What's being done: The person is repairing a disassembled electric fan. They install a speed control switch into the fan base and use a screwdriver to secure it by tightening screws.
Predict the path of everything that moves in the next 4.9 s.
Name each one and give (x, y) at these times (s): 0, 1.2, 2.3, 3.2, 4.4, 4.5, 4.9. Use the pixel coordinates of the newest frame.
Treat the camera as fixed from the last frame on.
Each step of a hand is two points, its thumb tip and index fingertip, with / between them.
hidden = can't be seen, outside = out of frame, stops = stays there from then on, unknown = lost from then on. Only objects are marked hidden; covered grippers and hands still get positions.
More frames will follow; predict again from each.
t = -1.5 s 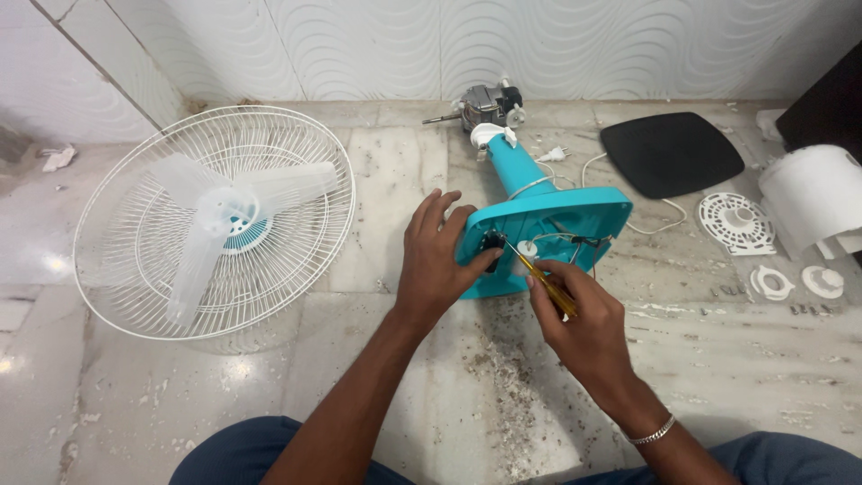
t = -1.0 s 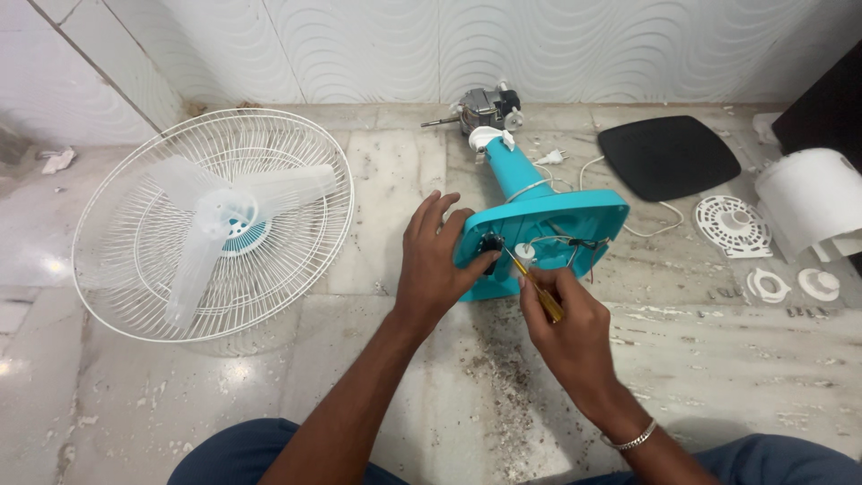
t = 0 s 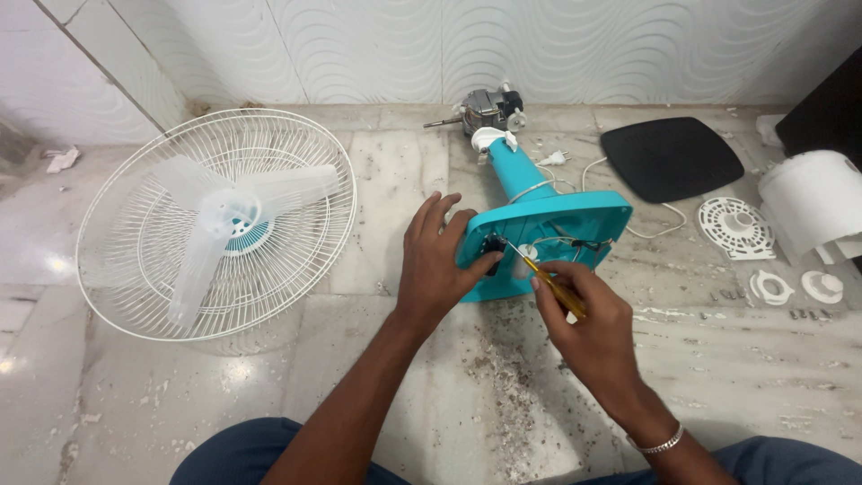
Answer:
yellow-handled screwdriver: (547, 282) (537, 285) (539, 284) (531, 275) (541, 281) (541, 281) (525, 271)
right hand: (537, 286)/(544, 268) (525, 284)/(534, 275) (532, 291)/(536, 272) (538, 279)/(538, 280) (530, 287)/(530, 263) (531, 287)/(531, 263) (521, 290)/(525, 274)

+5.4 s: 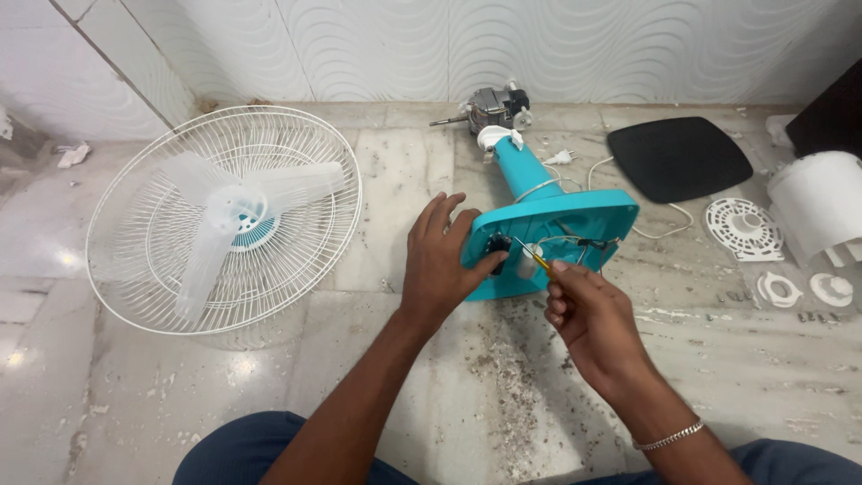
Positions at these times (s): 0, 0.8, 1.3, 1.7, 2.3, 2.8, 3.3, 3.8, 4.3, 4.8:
yellow-handled screwdriver: (548, 269) (543, 280) (531, 274) (538, 271) (548, 278) (541, 280) (533, 269) (554, 264) (542, 278) (540, 279)
right hand: (560, 267)/(555, 276) (533, 287)/(536, 261) (527, 285)/(529, 259) (552, 269)/(528, 274) (539, 283)/(540, 260) (530, 282)/(534, 259) (536, 271)/(525, 273) (564, 270)/(556, 262) (533, 287)/(535, 262) (532, 286)/(537, 264)

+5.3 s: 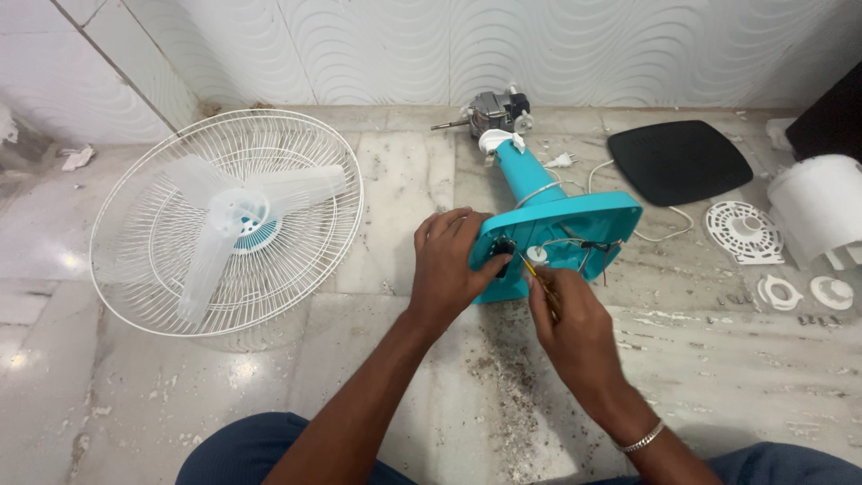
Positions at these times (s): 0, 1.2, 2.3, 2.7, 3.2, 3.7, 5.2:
yellow-handled screwdriver: (540, 282) (550, 284) (538, 283) (541, 277) (564, 274) (547, 282) (536, 273)
right hand: (531, 287)/(539, 273) (539, 288)/(546, 268) (528, 289)/(540, 280) (554, 273)/(545, 280) (557, 277)/(563, 261) (537, 286)/(543, 269) (551, 272)/(527, 277)

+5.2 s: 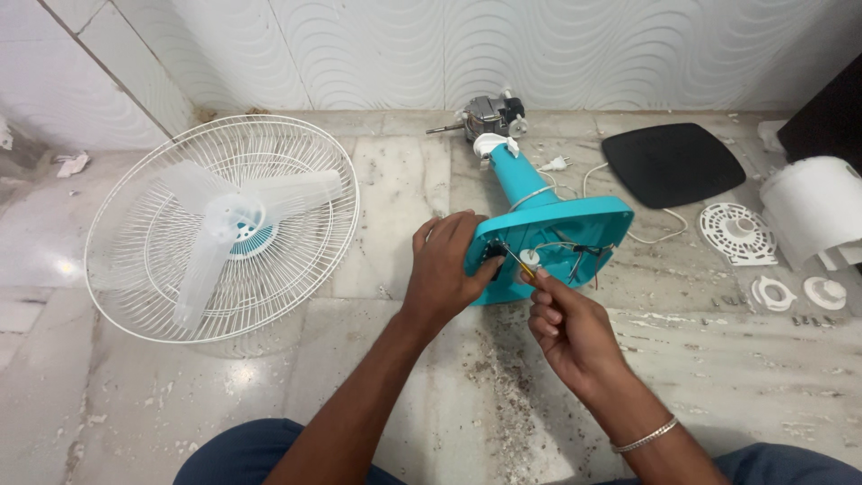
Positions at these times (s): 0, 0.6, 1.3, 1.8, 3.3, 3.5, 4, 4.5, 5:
yellow-handled screwdriver: (532, 275) (544, 282) (538, 285) (534, 291) (686, 245) (699, 252) (670, 291) (659, 305) (659, 305)
right hand: (546, 274)/(523, 279) (535, 290)/(543, 266) (529, 289)/(536, 269) (520, 293)/(529, 282) (691, 244)/(679, 233) (695, 251)/(692, 243) (662, 294)/(671, 281) (685, 280)/(701, 279) (753, 296)/(760, 291)

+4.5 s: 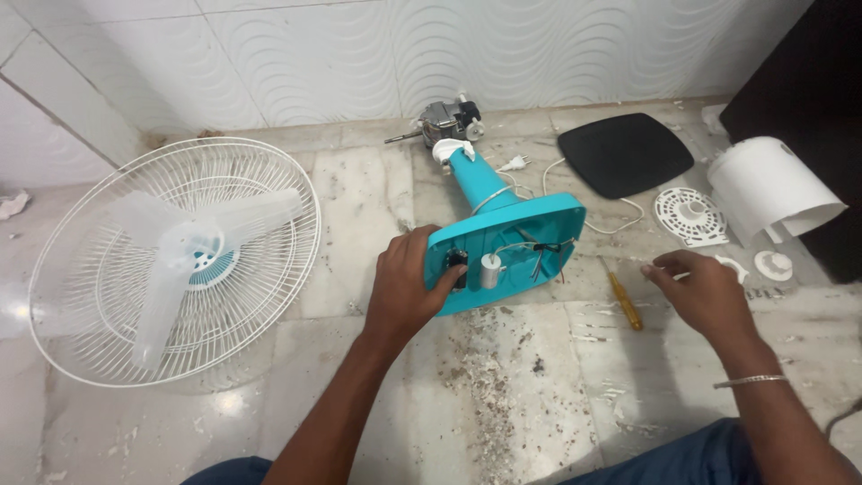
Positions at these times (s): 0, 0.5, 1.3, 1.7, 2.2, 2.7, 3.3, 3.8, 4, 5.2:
small metal screw: hidden hidden hidden hidden hidden (498, 261) (496, 261) (495, 261) (495, 260) (476, 255)
left hand: (462, 270)/(438, 231) (462, 270)/(440, 233) (463, 273)/(438, 229) (449, 311)/(423, 272) (447, 257)/(431, 242) (467, 253)/(449, 209) (468, 261)/(433, 224) (467, 258)/(440, 220) stops
right hand: (644, 271)/(659, 268) (708, 281)/(714, 275) (668, 299)/(675, 292) (631, 269)/(636, 261) (532, 296)/(533, 282) (500, 267)/(504, 251) (500, 270)/(501, 263) (500, 270)/(501, 263) (499, 270)/(501, 262) (479, 265)/(480, 254)

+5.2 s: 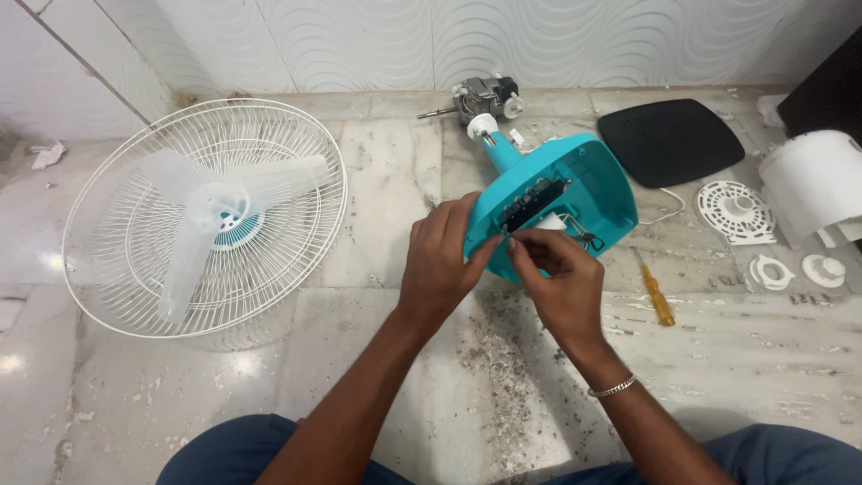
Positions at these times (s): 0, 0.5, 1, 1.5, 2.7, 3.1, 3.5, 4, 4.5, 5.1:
yellow-handled screwdriver: (656, 292) (656, 292) (656, 292) (656, 292) (648, 285) (679, 229) (606, 262) (564, 287) (554, 289) (554, 289)
right hand: (512, 246)/(513, 235) (509, 244)/(507, 230) (506, 246)/(512, 240) (524, 237)/(524, 242) (654, 309)/(663, 293) (675, 257)/(686, 244) (610, 278)/(617, 252) (561, 304)/(573, 286) (547, 303)/(559, 287) (550, 303)/(561, 288)

